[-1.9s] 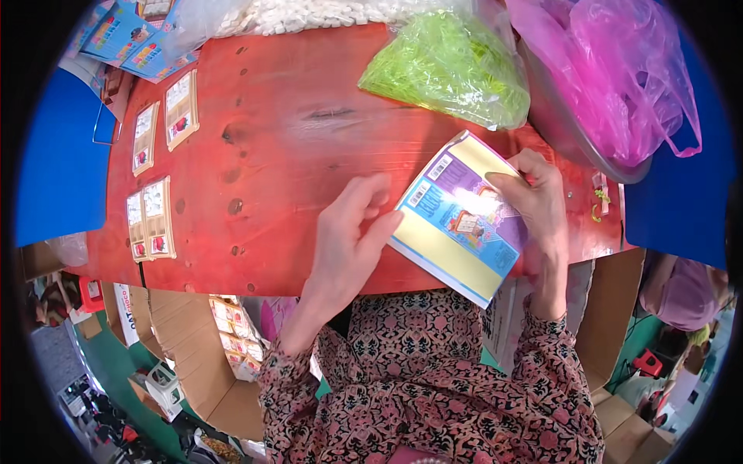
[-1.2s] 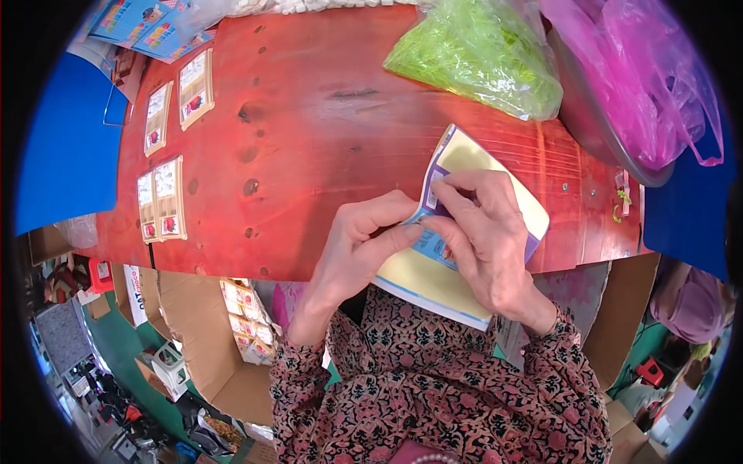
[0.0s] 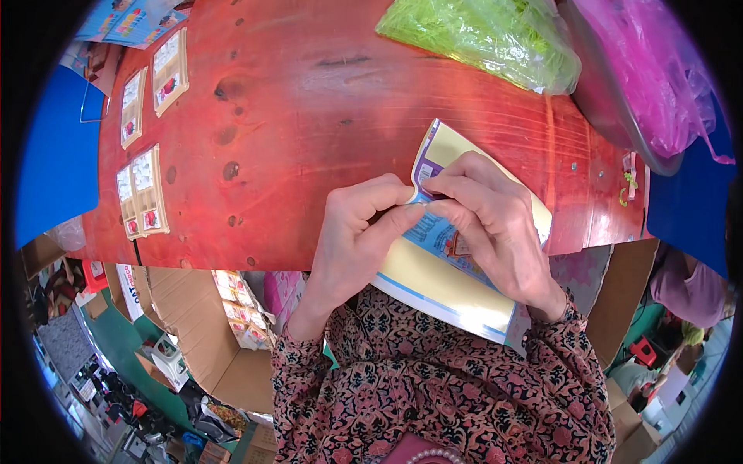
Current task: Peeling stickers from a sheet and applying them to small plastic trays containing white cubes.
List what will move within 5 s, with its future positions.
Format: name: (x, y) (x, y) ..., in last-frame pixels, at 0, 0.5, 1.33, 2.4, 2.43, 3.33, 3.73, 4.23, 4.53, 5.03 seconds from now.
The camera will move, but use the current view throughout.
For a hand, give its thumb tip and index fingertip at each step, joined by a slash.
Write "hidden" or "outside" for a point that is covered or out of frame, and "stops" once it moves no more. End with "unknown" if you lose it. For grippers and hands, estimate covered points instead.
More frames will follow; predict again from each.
stack of yellow sticker sheets: (462, 238) (438, 177) (430, 172) (446, 243) (446, 243) (444, 236) (461, 196) (479, 177) stops
purple sticker strip: (434, 174) (447, 151) (442, 150) (428, 192) (429, 193) (443, 178) (586, 191) (631, 209) (613, 200) (574, 208)
blue sticker strip: (453, 244) (436, 197) (420, 204) (429, 254) (430, 254) (429, 244) (460, 216) (466, 191) stops
beige tray of white cubes: (149, 190) (149, 190) (149, 190) (149, 190) (149, 190) (149, 190) (149, 190) (149, 190) (157, 191) (215, 188)
left hand: (419, 214)/(421, 207) (347, 166)/(357, 158) (326, 178)/(330, 166) (422, 226)/(419, 214) (422, 226)/(419, 215) (420, 217)/(419, 211) (398, 180)/(403, 178) (325, 123)/(327, 107) (148, 196)/(137, 185) (220, 206)/(196, 188)
right hand: (443, 208)/(434, 187) (467, 231)/(547, 149) (512, 218)/(505, 210) (453, 234)/(433, 206) (453, 235)/(434, 207) (452, 198)/(460, 198) (635, 199)/(622, 180) (678, 233)/(674, 216) (667, 217)/(658, 183) (643, 213)/(619, 151)

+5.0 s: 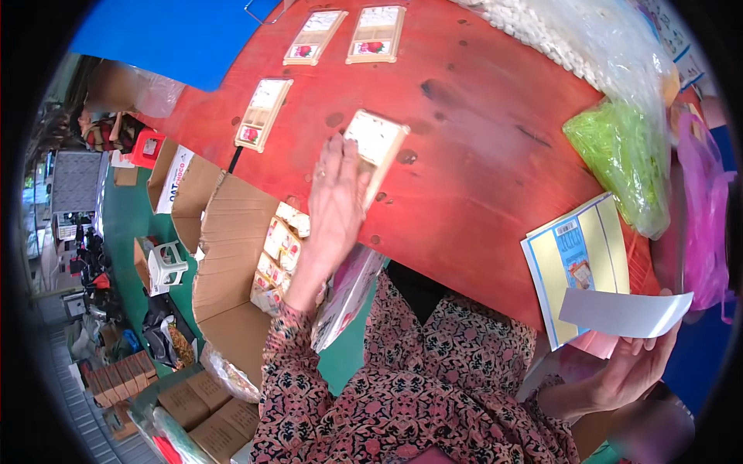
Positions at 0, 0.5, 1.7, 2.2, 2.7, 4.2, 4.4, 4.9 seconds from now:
purple sticker strip: (625, 313) (613, 290) (458, 258) (425, 237) (422, 219) (392, 257) (386, 263) (370, 280)
beige tray of white cubes: (369, 154) (440, 203) (437, 202) (437, 202) (437, 202) (396, 241) (385, 242) (363, 249)
left hand: (363, 172)/(348, 142) (449, 225)/(435, 176) (449, 328)/(436, 262) (375, 218)/(372, 210) (366, 198)/(362, 196) (366, 263)/(373, 246) (366, 270)/(367, 251) (349, 288)/(344, 257)
right hand: (666, 330)/(667, 286) (660, 308)/(669, 266) (450, 308)/(449, 279) (458, 270)/(473, 235) (459, 240)/(475, 219) (421, 255)/(438, 244) (416, 260)/(437, 243) (404, 287)/(417, 272)

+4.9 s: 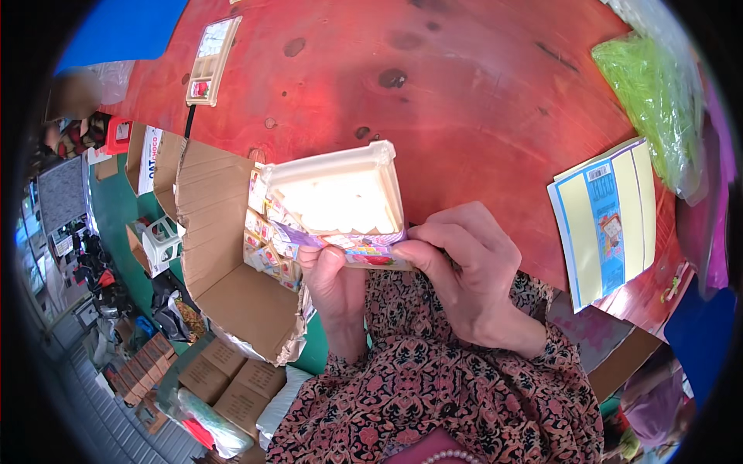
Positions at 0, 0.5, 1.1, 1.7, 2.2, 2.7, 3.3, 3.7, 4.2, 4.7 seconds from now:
purple sticker strip: (358, 245) (361, 304) (374, 321) (439, 288) (440, 284) (435, 278) (437, 277) (434, 278) (429, 272) (463, 266)
beige tray of white cubes: (342, 209) (323, 329) (348, 343) (438, 307) (444, 293) (436, 283) (434, 272) (433, 273) (437, 279) (451, 284)
left hand: (334, 256)/(324, 216) (302, 287)/(326, 287) (316, 306)/(335, 307) (387, 335)/(398, 317) (423, 305)/(413, 284) (426, 285)/(414, 271) (437, 282)/(413, 269) (436, 274)/(414, 262) (398, 242)/(398, 222) (427, 282)/(442, 261)
right hand: (402, 251)/(418, 232) (392, 321)/(380, 297) (398, 327)/(374, 308) (442, 286)/(429, 272) (450, 282)/(451, 258) (453, 279)/(453, 255) (450, 286)/(450, 268) (450, 285)/(449, 267) (450, 277)/(449, 246) (447, 266)/(455, 235)

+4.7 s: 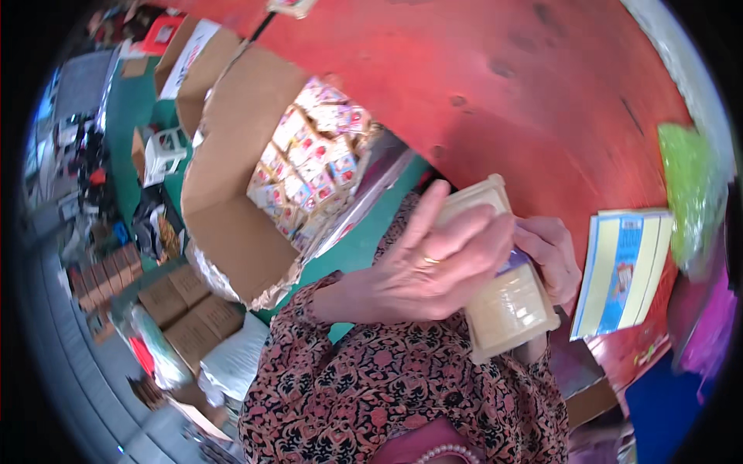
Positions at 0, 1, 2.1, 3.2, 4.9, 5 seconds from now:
stack of yellow sticker sheets: (623, 273) (623, 273) (613, 265) (617, 275) (621, 294) (621, 294)
purple sticker strip: (511, 260) (276, 233) hidden hidden hidden hidden
blue sticker strip: (622, 277) (622, 277) (613, 276) (603, 272) (613, 268) (612, 268)
beige tray of white cubes: (497, 273) (274, 225) hidden hidden hidden hidden
left hand: (468, 265)/(495, 249) (281, 229)/(279, 221) (252, 189)/(253, 180) (602, 253)/(597, 255) (605, 281)/(602, 275) (605, 281)/(602, 275)
right hand: (496, 255)/(514, 229) (480, 231)/(483, 213) (640, 281)/(658, 278) (617, 273)/(632, 262) (614, 288)/(622, 282) (613, 287)/(621, 281)

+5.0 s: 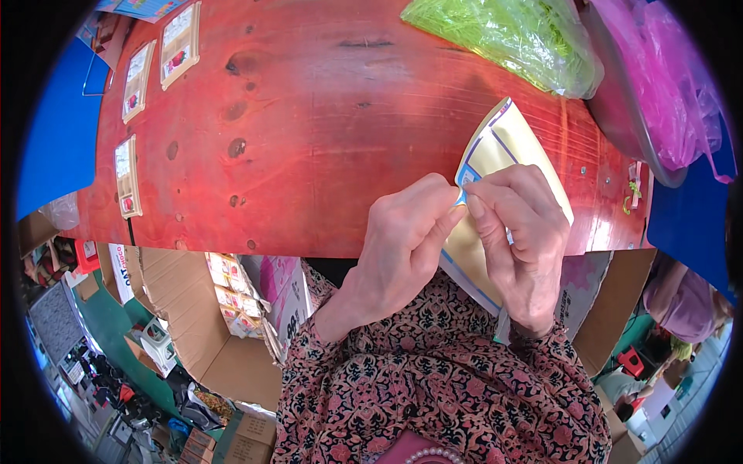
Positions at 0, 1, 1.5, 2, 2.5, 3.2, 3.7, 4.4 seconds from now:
stack of yellow sticker sheets: (499, 203) (505, 173) (491, 170) (531, 170) (509, 158) stops
blue sticker strip: (471, 183) (487, 194) (560, 181) (661, 206) (628, 202) (578, 190) (555, 179) (233, 250)
beige tray of white cubes: (180, 45) (180, 45) (180, 45) (180, 45) (180, 45) (226, 75) (296, 161) (258, 174)
left hand: (460, 211)/(453, 207) (458, 209)/(456, 206) (433, 187)/(443, 192) (479, 192)/(475, 176) (245, 91)/(232, 83) (244, 93)/(215, 71) (324, 203)/(282, 148) (337, 310)/(255, 232)
right hand: (474, 208)/(477, 195) (468, 201)/(475, 194) (603, 197)/(591, 161) (696, 277)/(698, 254) (680, 247)/(680, 222) (657, 223)/(659, 185) (655, 212)/(639, 172) (298, 308)/(273, 271)

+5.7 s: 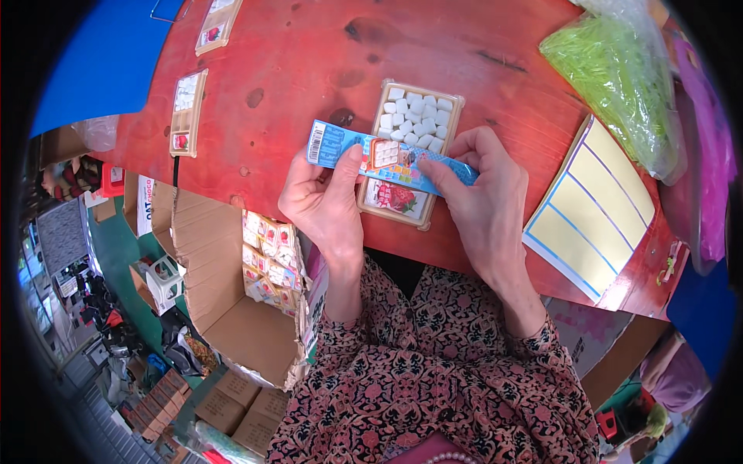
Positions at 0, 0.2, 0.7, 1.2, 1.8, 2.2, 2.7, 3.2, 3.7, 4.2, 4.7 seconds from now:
blue sticker strip: (392, 158) (394, 159) (381, 184) (356, 246) (352, 260) (343, 283) (385, 319) (396, 322) (403, 273) (398, 276) (318, 265)
beige tray of white cubes: (409, 153) (410, 153) (396, 174) (355, 231) (336, 238) (329, 255) (373, 357) (392, 355) (367, 285) (368, 271) (368, 267)
left hand: (353, 147)/(343, 141) (355, 147)/(346, 140) (341, 178)/(329, 169) (320, 250)/(320, 231) (331, 275)/(317, 245) (326, 298)/(296, 251) (311, 340)/(341, 329) (343, 357)/(355, 342) (287, 268)/(328, 241) (364, 287)/(360, 249) (368, 279)/(365, 241)
right hand: (433, 163)/(456, 158) (432, 163)/(458, 157) (417, 186)/(445, 178) (380, 241)/(397, 222) (383, 252)/(415, 214) (381, 276)/(402, 256) (407, 335)/(393, 315) (416, 335)/(403, 327) (407, 296)/(395, 286) (406, 285)/(407, 264) (414, 275)/(419, 261)

